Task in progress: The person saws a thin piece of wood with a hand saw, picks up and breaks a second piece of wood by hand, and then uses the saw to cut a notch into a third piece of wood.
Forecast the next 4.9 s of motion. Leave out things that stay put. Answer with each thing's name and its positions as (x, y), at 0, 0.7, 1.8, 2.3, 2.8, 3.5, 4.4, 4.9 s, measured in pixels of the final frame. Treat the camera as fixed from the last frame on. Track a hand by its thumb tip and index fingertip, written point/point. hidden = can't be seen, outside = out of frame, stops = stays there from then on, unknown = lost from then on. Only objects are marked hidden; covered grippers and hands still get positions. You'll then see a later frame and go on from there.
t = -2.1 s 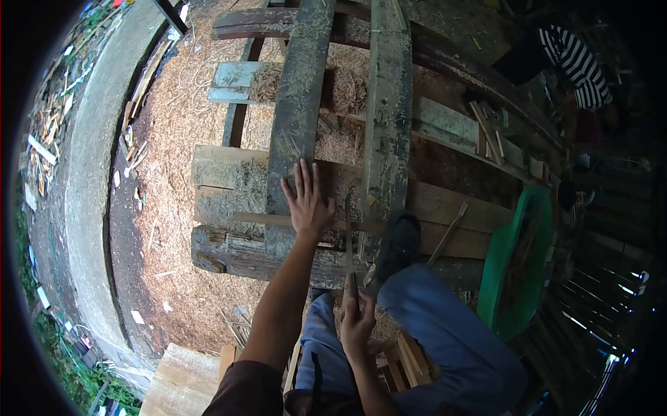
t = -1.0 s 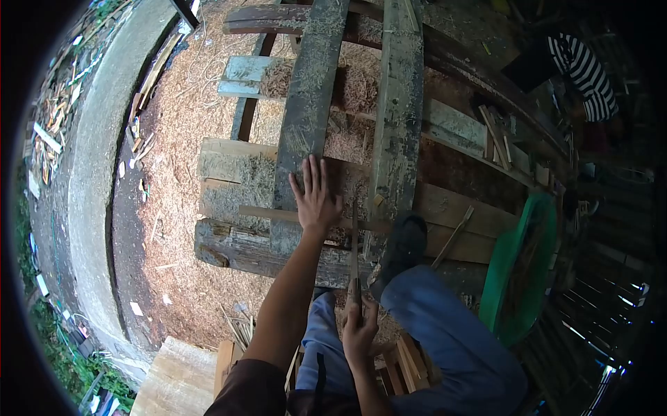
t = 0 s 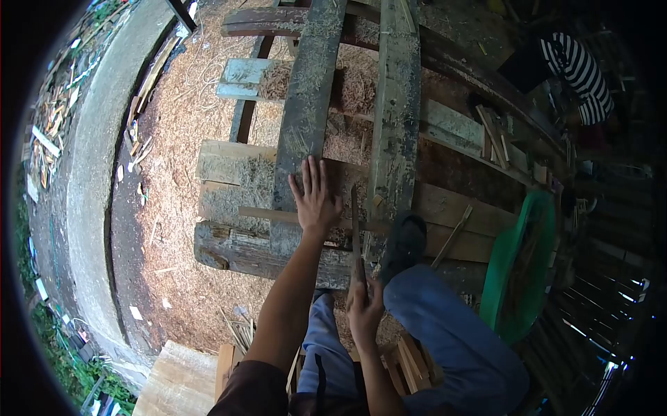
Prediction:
hand saw with wooden handle: (356, 250) (358, 241) (357, 245) (357, 246) (356, 267) (356, 261) (356, 240) (356, 233)
right hand: (358, 288)/(362, 282) (359, 279)/(360, 276) (357, 281)/(359, 279) (355, 277)/(357, 274) (358, 307)/(358, 301) (356, 303)/(361, 295) (355, 277)/(358, 274) (354, 265)/(356, 263)

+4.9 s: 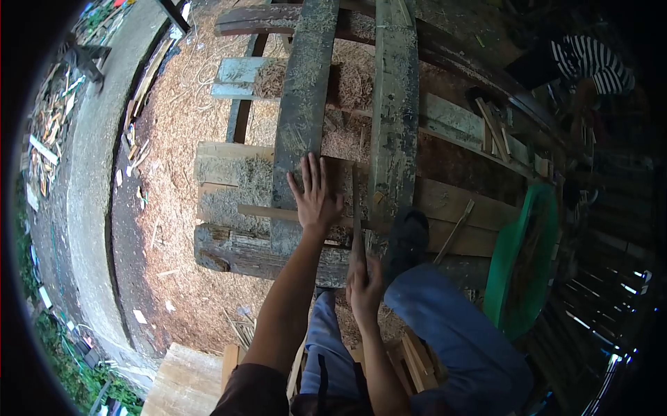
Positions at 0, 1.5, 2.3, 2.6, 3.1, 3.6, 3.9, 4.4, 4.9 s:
hand saw with wooden handle: (357, 231) (354, 261) (355, 237) (353, 251) (356, 227) (353, 266) (355, 252) (355, 257) (357, 224)
right hand: (356, 264)/(357, 262) (351, 298)/(358, 284) (351, 267)/(359, 253) (348, 287)/(358, 271) (353, 260)/(362, 245) (350, 294)/(355, 282) (353, 285)/(359, 271) (355, 292)/(361, 280) (354, 266)/(363, 254)

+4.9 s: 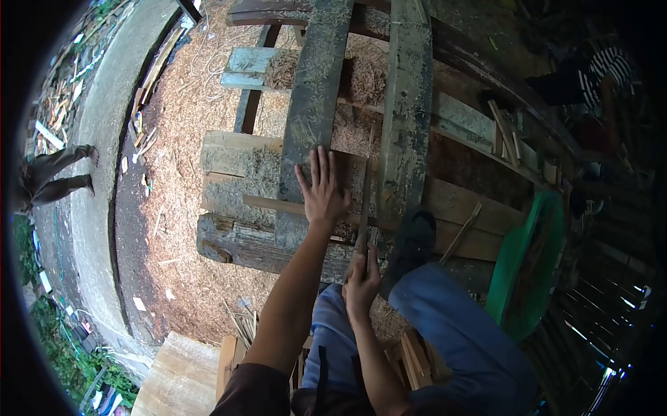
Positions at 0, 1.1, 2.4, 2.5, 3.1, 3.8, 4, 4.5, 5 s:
hand saw with wooden handle: (364, 220) (358, 256) (362, 260) (364, 232) (365, 264) (363, 256) (363, 233) (363, 240) (363, 273)
right hand: (359, 263)/(368, 251) (353, 295)/(359, 281) (362, 296)/(369, 281) (362, 262)/(366, 253) (368, 302)/(372, 284) (362, 292)/(372, 274) (361, 264)/(363, 255) (361, 277)/(363, 267) (366, 312)/(370, 294)

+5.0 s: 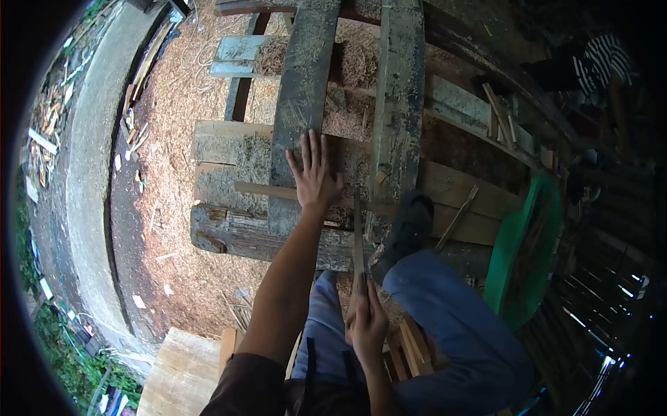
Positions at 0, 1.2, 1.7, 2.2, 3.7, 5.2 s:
hand saw with wooden handle: (359, 258) (362, 228) (365, 240) (368, 256) (369, 259) (364, 247)
left hand: (338, 173)/(321, 134) (339, 174)/(321, 134) (338, 172)/(321, 134) (339, 173)/(321, 135) (350, 180)/(335, 137) (343, 171)/(328, 135)
right hand: (363, 297)/(366, 279) (363, 266)/(367, 251) (374, 281)/(373, 265) (379, 301)/(383, 283) (380, 293)/(381, 278) (369, 287)/(369, 273)

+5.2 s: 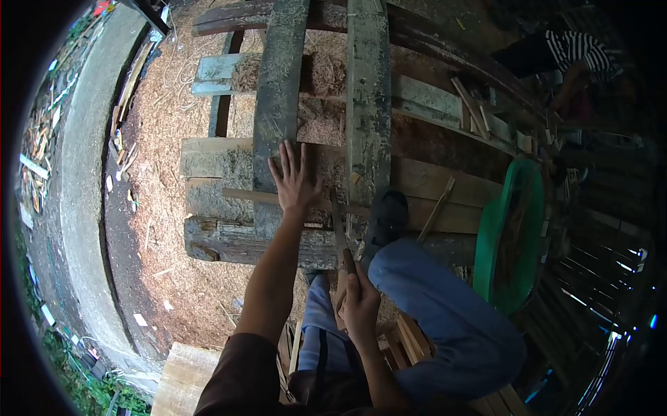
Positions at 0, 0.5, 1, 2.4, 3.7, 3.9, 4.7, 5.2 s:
hand saw with wooden handle: (342, 242) (339, 242) (343, 246) (342, 249) (338, 228) (338, 228) (341, 244) (338, 225)
right hand: (348, 279)/(349, 266) (348, 280)/(349, 268) (354, 281)/(354, 268) (351, 283)/(352, 267) (344, 267)/(345, 252) (343, 270)/(346, 256) (347, 279)/(351, 267) (342, 261)/(345, 248)

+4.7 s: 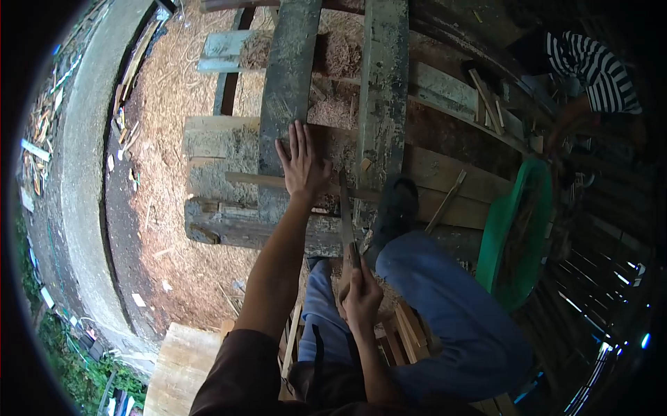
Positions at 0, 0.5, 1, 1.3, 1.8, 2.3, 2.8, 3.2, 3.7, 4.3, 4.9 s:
hand saw with wooden handle: (348, 233) (347, 213) (350, 239) (351, 238) (351, 247) (348, 249) (347, 247) (348, 249) (347, 247) (348, 246) (344, 209)
thin wooden strip: (327, 189) (327, 189) (327, 190) (328, 190) (323, 197) (323, 196) (315, 196) stops
right hand: (353, 270)/(357, 258) (349, 251)/(352, 237) (358, 270)/(363, 251) (358, 275)/(359, 260) (358, 285)/(362, 269) (355, 287)/(361, 269) (354, 286)/(360, 269) (356, 290)/(362, 273) (355, 288)/(361, 271) (358, 286)/(362, 269) (350, 245)/(354, 233)

